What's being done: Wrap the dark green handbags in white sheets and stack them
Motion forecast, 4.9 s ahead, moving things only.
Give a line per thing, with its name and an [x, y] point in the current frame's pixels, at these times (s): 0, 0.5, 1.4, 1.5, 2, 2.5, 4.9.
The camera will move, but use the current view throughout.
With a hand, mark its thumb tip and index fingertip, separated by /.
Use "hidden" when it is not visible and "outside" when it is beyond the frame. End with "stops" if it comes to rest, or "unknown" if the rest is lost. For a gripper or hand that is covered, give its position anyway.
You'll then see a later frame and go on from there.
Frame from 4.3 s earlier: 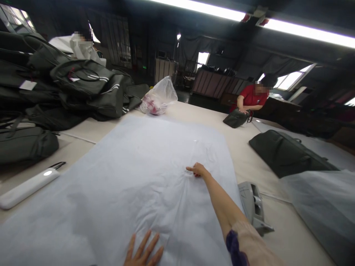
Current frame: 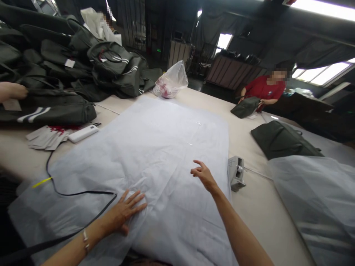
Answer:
left hand: [122, 236]/[146, 205] [123, 236]/[147, 205] [145, 212]/[158, 188] [151, 204]/[162, 182] [135, 227]/[143, 222] [133, 236]/[145, 232] [140, 233]/[147, 235]
right hand: [194, 171]/[194, 164] [172, 173]/[175, 172] [170, 169]/[175, 159] [173, 162]/[178, 154] [154, 228]/[154, 222] [150, 258]/[149, 239] [243, 184]/[245, 188]

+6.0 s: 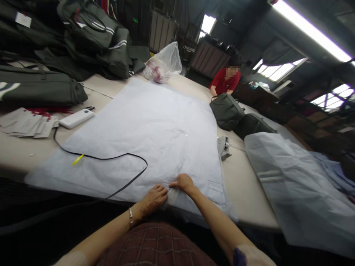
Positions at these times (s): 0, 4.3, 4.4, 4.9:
dark green handbag with white stripes: [38, 87] [172, 131] [173, 132] [171, 103]
right hand: [170, 187]/[176, 186] [213, 119]/[207, 129] [212, 118]/[209, 128] unknown

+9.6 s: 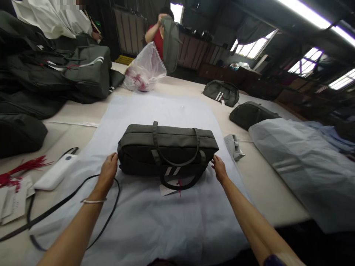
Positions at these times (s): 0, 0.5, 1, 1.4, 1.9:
dark green handbag with white stripes: [166, 150] [165, 152] [167, 158] [160, 155] [164, 152]
right hand: [214, 157]/[211, 156] [187, 195]/[184, 178] [195, 196]/[191, 190] [202, 166]/[191, 156] [212, 111]/[205, 104]

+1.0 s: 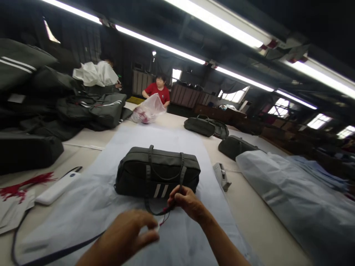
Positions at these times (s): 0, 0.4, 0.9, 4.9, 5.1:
dark green handbag with white stripes: [158, 174] [151, 170] [153, 168] [146, 183] [146, 183]
white wrapping sheet: [141, 201] [141, 201] [141, 201] [157, 145] [156, 143]
left hand: [152, 225]/[153, 214] [171, 195]/[165, 174] [137, 153]/[137, 149] unknown
right hand: [173, 196]/[172, 196] [176, 168]/[172, 165] [183, 137]/[183, 133] [177, 130]/[176, 129] [177, 135]/[176, 137]

